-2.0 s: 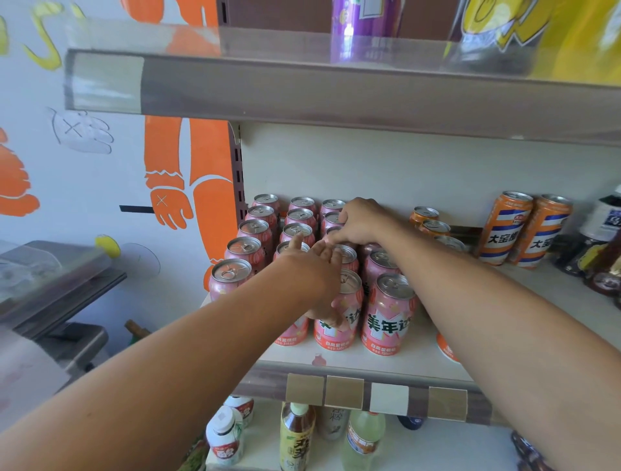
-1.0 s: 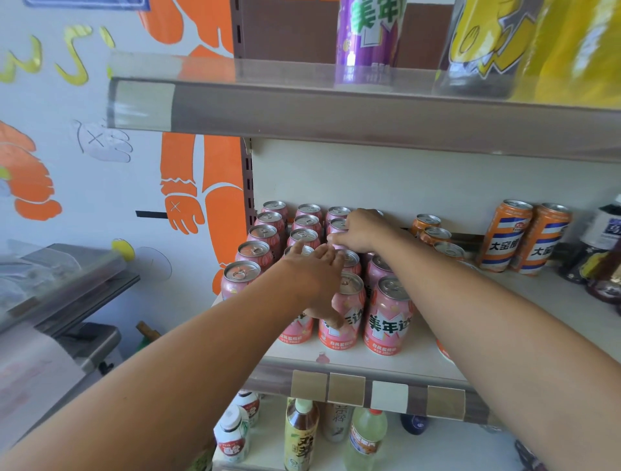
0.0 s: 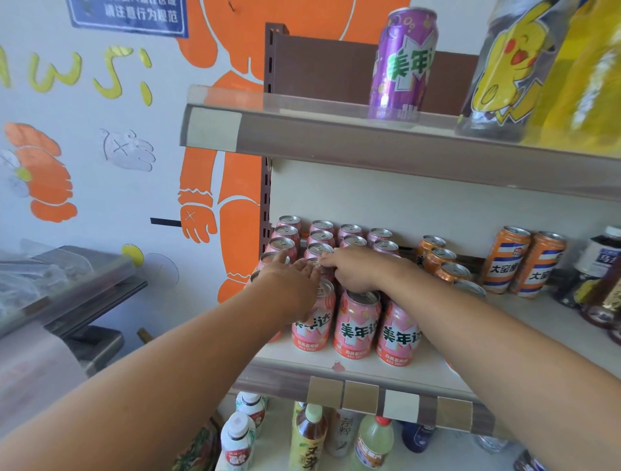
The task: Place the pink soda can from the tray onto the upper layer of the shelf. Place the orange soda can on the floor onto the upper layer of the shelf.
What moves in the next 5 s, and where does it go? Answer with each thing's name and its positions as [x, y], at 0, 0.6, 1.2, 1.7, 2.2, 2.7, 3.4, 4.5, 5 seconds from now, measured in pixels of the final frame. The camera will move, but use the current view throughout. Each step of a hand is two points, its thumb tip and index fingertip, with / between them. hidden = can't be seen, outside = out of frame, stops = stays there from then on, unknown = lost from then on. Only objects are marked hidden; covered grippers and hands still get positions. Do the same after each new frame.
left hand: [314, 307]/[320, 258] [255, 313]/[265, 250] [261, 299]/[266, 256] [323, 297]/[319, 234] [494, 334]/[471, 258] [474, 357]/[451, 282] [470, 324]/[443, 284] outside outside
right hand: [343, 267]/[320, 268] [295, 270]/[284, 263] [275, 271]/[264, 259] [345, 265]/[341, 261] [507, 294]/[500, 268] [489, 362]/[480, 311] [527, 362]/[524, 315] outside outside

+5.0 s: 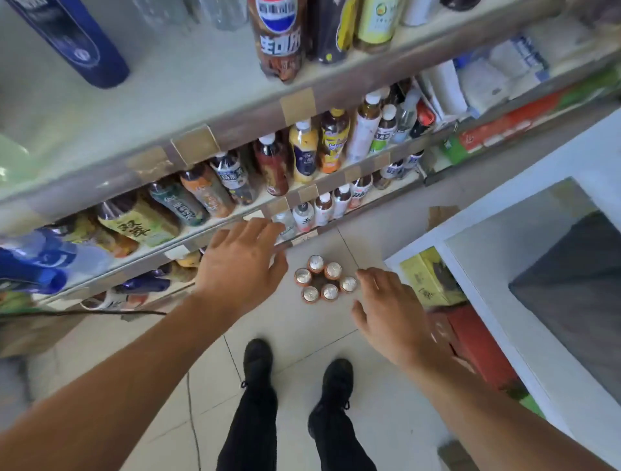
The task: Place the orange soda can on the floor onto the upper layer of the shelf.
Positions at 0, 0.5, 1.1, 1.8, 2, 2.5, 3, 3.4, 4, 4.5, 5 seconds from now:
tall orange soda can with blue stripes: [348, 285] [348, 285] [345, 285] [369, 245] [391, 194] hidden hidden hidden hidden hidden hidden
left hand: [280, 252]/[276, 231] [308, 288]/[304, 274] [307, 291]/[303, 280] [323, 239]/[320, 219] [348, 212]/[341, 172] unknown
right hand: [358, 306]/[361, 281] [348, 308]/[352, 287] [346, 294]/[349, 276] [368, 263]/[380, 215] [386, 220]/[414, 137] unknown

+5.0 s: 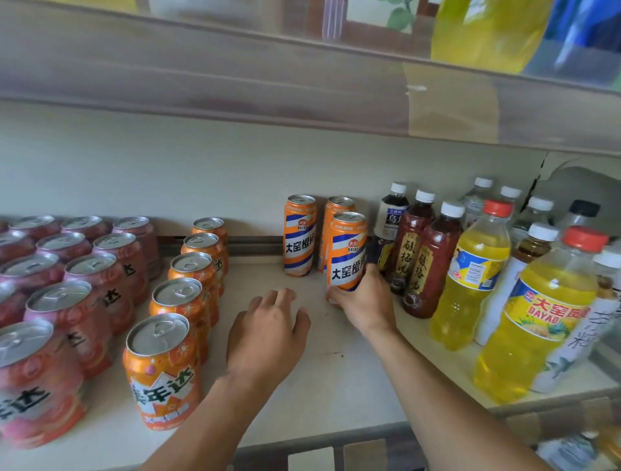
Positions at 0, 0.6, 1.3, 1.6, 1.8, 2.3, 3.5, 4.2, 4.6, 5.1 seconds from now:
left hand: [302, 301]/[294, 288] [303, 302]/[295, 286] [304, 305]/[294, 284] [320, 307]/[308, 283] [347, 329]/[330, 299] outside/[506, 407] outside outside outside outside
right hand: [328, 289]/[355, 270] [326, 278]/[352, 261] [336, 287]/[368, 263] [366, 310]/[388, 276] [406, 354]/[421, 308] outside/[600, 437] outside outside outside outside

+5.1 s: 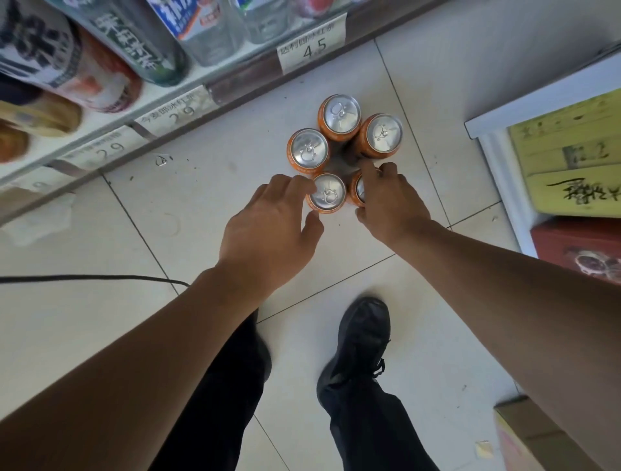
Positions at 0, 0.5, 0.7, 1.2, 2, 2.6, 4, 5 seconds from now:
tall orange soda can with blue stripes: [360, 188] [395, 214] [487, 178] hidden hidden hidden hidden hidden
left hand: [311, 212]/[308, 185] [317, 229]/[317, 189] [375, 181]/[364, 105] unknown
right hand: [360, 208]/[363, 161] [402, 240]/[410, 180] [501, 219]/[506, 122] unknown

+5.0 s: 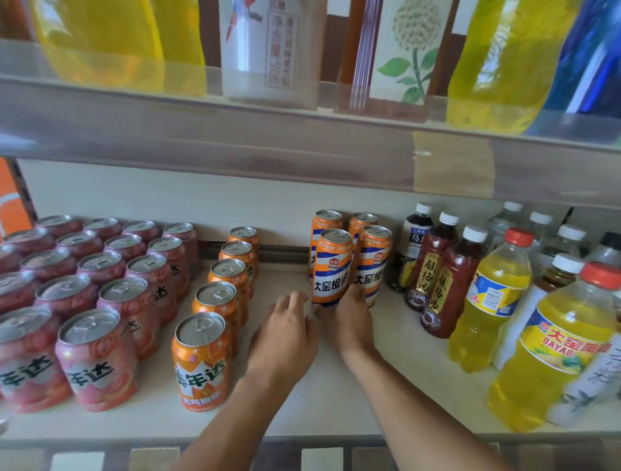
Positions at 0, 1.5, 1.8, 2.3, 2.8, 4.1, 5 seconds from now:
left hand: [309, 310]/[306, 293] [318, 322]/[316, 304] [354, 363]/[353, 336] outside/[420, 439] outside outside outside
right hand: [315, 304]/[340, 290] [336, 319]/[350, 304] [375, 367]/[392, 336] outside/[507, 461] outside outside outside

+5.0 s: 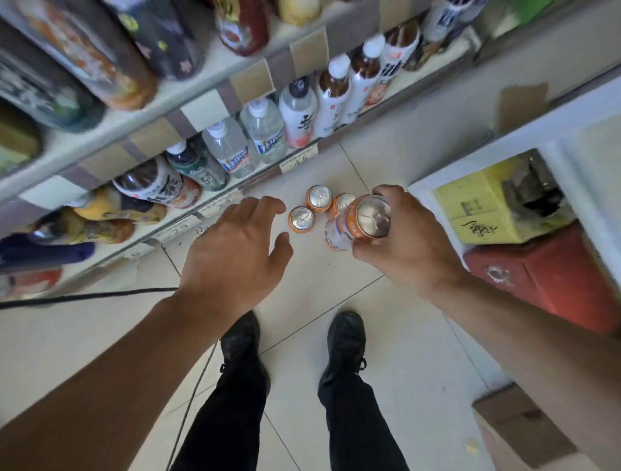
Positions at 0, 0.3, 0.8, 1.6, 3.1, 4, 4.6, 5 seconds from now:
left hand: [284, 227]/[280, 202] [338, 75]/[323, 2] unknown
right hand: [351, 239]/[373, 188] [557, 86]/outside unknown

